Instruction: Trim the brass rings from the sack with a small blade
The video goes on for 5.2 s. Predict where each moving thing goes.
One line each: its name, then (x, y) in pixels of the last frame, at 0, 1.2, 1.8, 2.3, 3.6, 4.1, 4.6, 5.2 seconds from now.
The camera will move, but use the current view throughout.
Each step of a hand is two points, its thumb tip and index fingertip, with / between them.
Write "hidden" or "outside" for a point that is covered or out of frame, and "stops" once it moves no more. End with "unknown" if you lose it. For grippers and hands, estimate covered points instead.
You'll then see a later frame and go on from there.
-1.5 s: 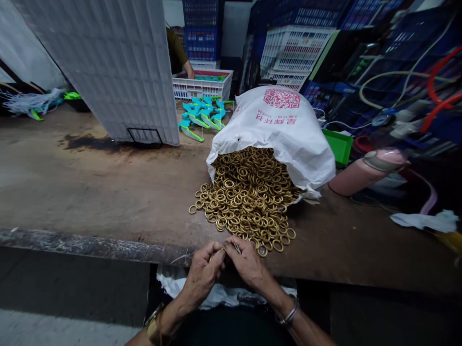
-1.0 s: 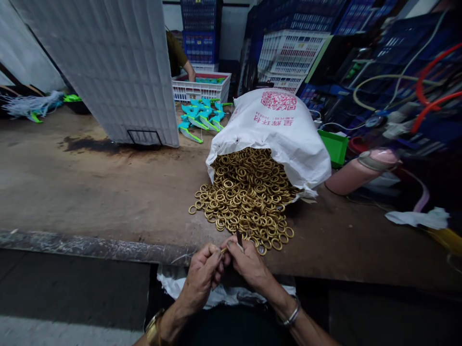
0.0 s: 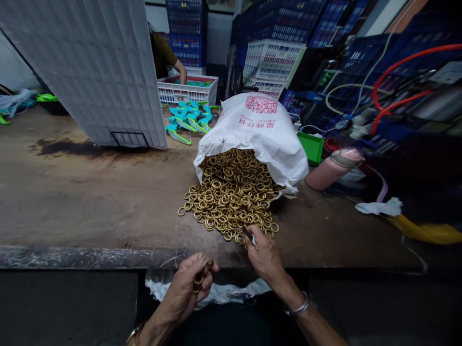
small blade with white handle: (249, 235) (235, 240) (227, 248) (222, 249) (233, 239) (230, 241) (231, 242) (220, 255)
handful of brass rings: (199, 281) (207, 248) (203, 250) (202, 252) hidden (202, 257) stops
brass ring: hidden hidden hidden hidden (218, 253) (215, 248) (216, 246) (211, 247)
left hand: (208, 254)/(213, 267) (224, 241)/(222, 250) (217, 240)/(214, 246) (217, 246)/(212, 254) (216, 255)/(220, 249) (218, 248)/(215, 258) (214, 248)/(214, 256) (214, 250)/(209, 260)
right hand: (248, 240)/(243, 235) (223, 236)/(226, 244) (229, 252)/(221, 249) (234, 255)/(224, 246) (221, 247)/(222, 245) (216, 243)/(218, 249) (220, 240)/(216, 250) (230, 258)/(222, 253)

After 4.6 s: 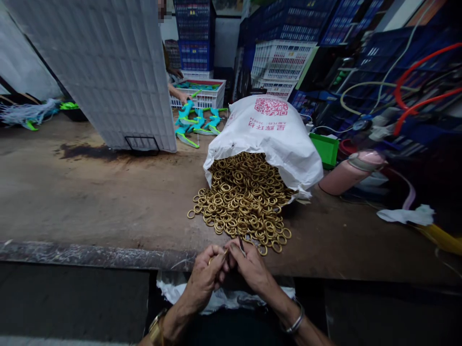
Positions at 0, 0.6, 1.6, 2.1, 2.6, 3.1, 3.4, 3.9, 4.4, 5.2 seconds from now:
small blade with white handle: (242, 247) (229, 259) (218, 225) (232, 226) (235, 220) (232, 224) (233, 223) (225, 234) (234, 226) (233, 224)
handful of brass rings: (211, 260) (210, 260) (198, 265) (201, 250) (205, 239) (212, 238) (214, 241) (214, 240) (211, 242) (208, 243)
left hand: (225, 252)/(224, 261) (225, 255)/(220, 264) (203, 245)/(205, 249) (206, 233)/(207, 236) (209, 224)/(210, 225) (216, 225)/(218, 232) (219, 228)/(220, 236) (218, 225)/(217, 234) (214, 224)/(216, 231) (213, 229)/(210, 233)
right hand: (231, 245)/(226, 254) (240, 264)/(231, 258) (228, 229)/(224, 223) (224, 224)/(228, 228) (224, 222)/(228, 226) (221, 222)/(225, 228) (223, 220)/(225, 229) (236, 240)/(226, 234) (228, 223)/(228, 233) (220, 226)/(217, 230)

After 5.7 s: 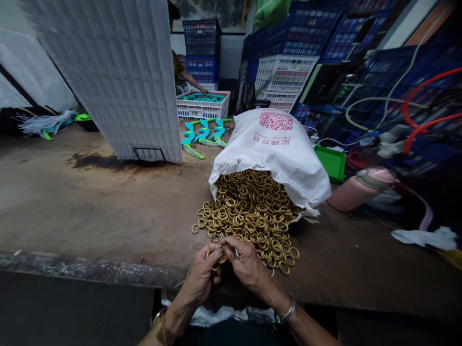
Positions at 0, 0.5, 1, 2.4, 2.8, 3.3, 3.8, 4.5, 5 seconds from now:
small blade with white handle: (235, 251) (237, 244) (237, 244) (218, 253) (220, 254) (238, 259) (244, 258) (252, 266) (250, 269)
handful of brass rings: (214, 263) (216, 265) (213, 266) (201, 322) (200, 326) hidden hidden hidden hidden
brass ring: hidden hidden hidden hidden hidden (224, 261) (228, 274) (234, 281) (237, 282)
left hand: (221, 248)/(220, 252) (224, 253)/(224, 257) (220, 251)/(219, 257) (212, 295)/(210, 303) (210, 295)/(209, 304) (210, 311)/(203, 304) (214, 315)/(213, 304) (232, 287)/(235, 287) (240, 285)/(237, 291)
right hand: (225, 247)/(220, 248) (224, 244)/(229, 254) (226, 243)/(225, 252) (227, 258)/(221, 243) (232, 258)/(222, 249) (228, 258)/(226, 259) (229, 269)/(229, 270) (237, 273)/(235, 279) (237, 272)/(238, 281)

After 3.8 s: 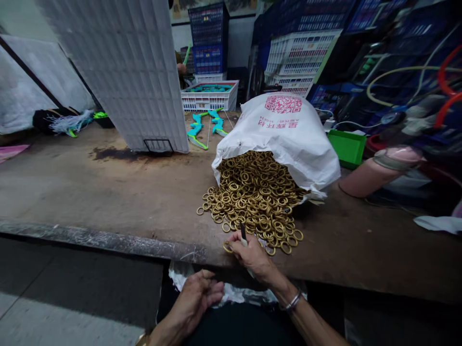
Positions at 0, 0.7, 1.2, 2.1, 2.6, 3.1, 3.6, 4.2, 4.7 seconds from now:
small blade with white handle: (244, 235) (251, 242) (249, 245) (229, 259) (218, 250) (220, 233) (235, 232) (247, 230) (242, 235)
brass ring: (228, 248) (234, 254) (236, 254) (220, 252) (206, 260) (200, 254) (206, 249) hidden hidden
left hand: (216, 283)/(215, 274) (231, 258)/(234, 258) (237, 255)/(236, 262) (225, 255)/(222, 265) (207, 264)/(207, 275) (198, 248)/(201, 254) (208, 235)/(209, 236) (223, 235)/(223, 240) (228, 239)/(228, 252)
right hand: (229, 244)/(230, 245) (236, 247)/(235, 253) (237, 247)/(238, 255) (240, 265)/(231, 254) (233, 254)/(223, 246) (234, 236)/(228, 230) (229, 231)/(226, 233) (231, 234)/(235, 241) (231, 235)/(233, 244)

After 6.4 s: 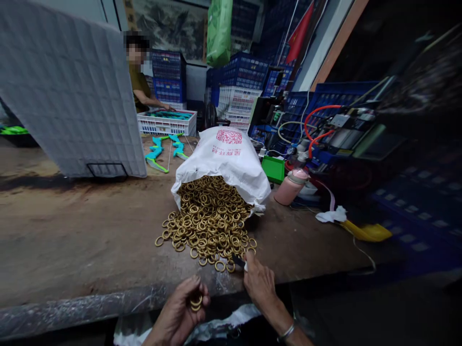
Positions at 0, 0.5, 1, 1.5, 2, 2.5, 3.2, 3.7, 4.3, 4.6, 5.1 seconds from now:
small blade with white handle: (240, 262) (239, 259) (232, 255) (227, 260) (216, 278) (245, 255) (251, 251) (223, 267) (221, 268) (207, 279) (247, 256)
handful of brass rings: (196, 301) hidden hidden hidden hidden hidden (205, 299) hidden hidden hidden hidden
brass ring: hidden (222, 270) (218, 263) (212, 271) (207, 272) (213, 277) hidden hidden hidden hidden hidden
brass ring: hidden hidden hidden hidden hidden hidden hidden (209, 276) (206, 272) (197, 272) (212, 284)
left hand: (200, 277)/(200, 288) (220, 264)/(221, 266) (220, 264)/(218, 273) (212, 271)/(212, 285) (210, 272)/(208, 280) (212, 277)/(214, 290) (214, 275)/(213, 280) (210, 273)/(210, 285) (203, 272)/(202, 281) (203, 272)/(200, 283) (208, 283)/(207, 295)
right hand: (253, 268)/(244, 262) (226, 266)/(229, 274) (221, 256)/(223, 269) (215, 264)/(217, 272) (226, 288)/(213, 281) (251, 261)/(243, 253) (249, 254)/(251, 254) (211, 270)/(213, 276) (211, 266)/(211, 274) (218, 285)/(207, 278) (254, 260)/(247, 254)

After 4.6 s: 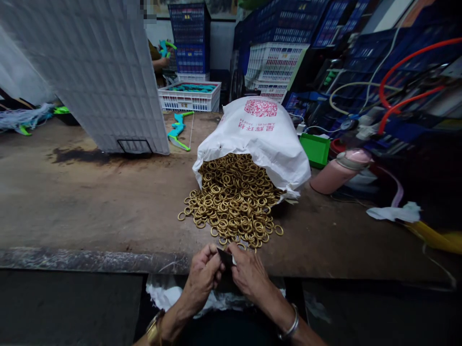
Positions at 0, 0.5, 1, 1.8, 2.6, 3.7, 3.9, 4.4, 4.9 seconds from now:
small blade with white handle: (227, 258) (272, 243) (285, 228) (234, 253) (231, 252) (207, 240) (207, 239) (226, 231) (222, 236)
handful of brass rings: hidden hidden (215, 276) hidden (208, 271) (185, 279) (184, 274) (196, 264) hidden
brass ring: (218, 251) (234, 266) hidden hidden hidden hidden hidden hidden hidden
left hand: (224, 252)/(220, 261) (230, 265)/(228, 275) (225, 259)/(227, 257) (217, 251)/(217, 259) (214, 251)/(213, 260) (192, 254)/(195, 257) (189, 252)/(193, 255) (201, 240)/(205, 242) (208, 245)/(207, 254)
right hand: (239, 266)/(228, 257) (280, 248)/(272, 241) (284, 231)/(286, 229) (224, 249)/(225, 255) (227, 253)/(221, 254) (223, 241)/(216, 238) (222, 240)/(216, 237) (212, 236)/(216, 243) (210, 237)/(215, 246)

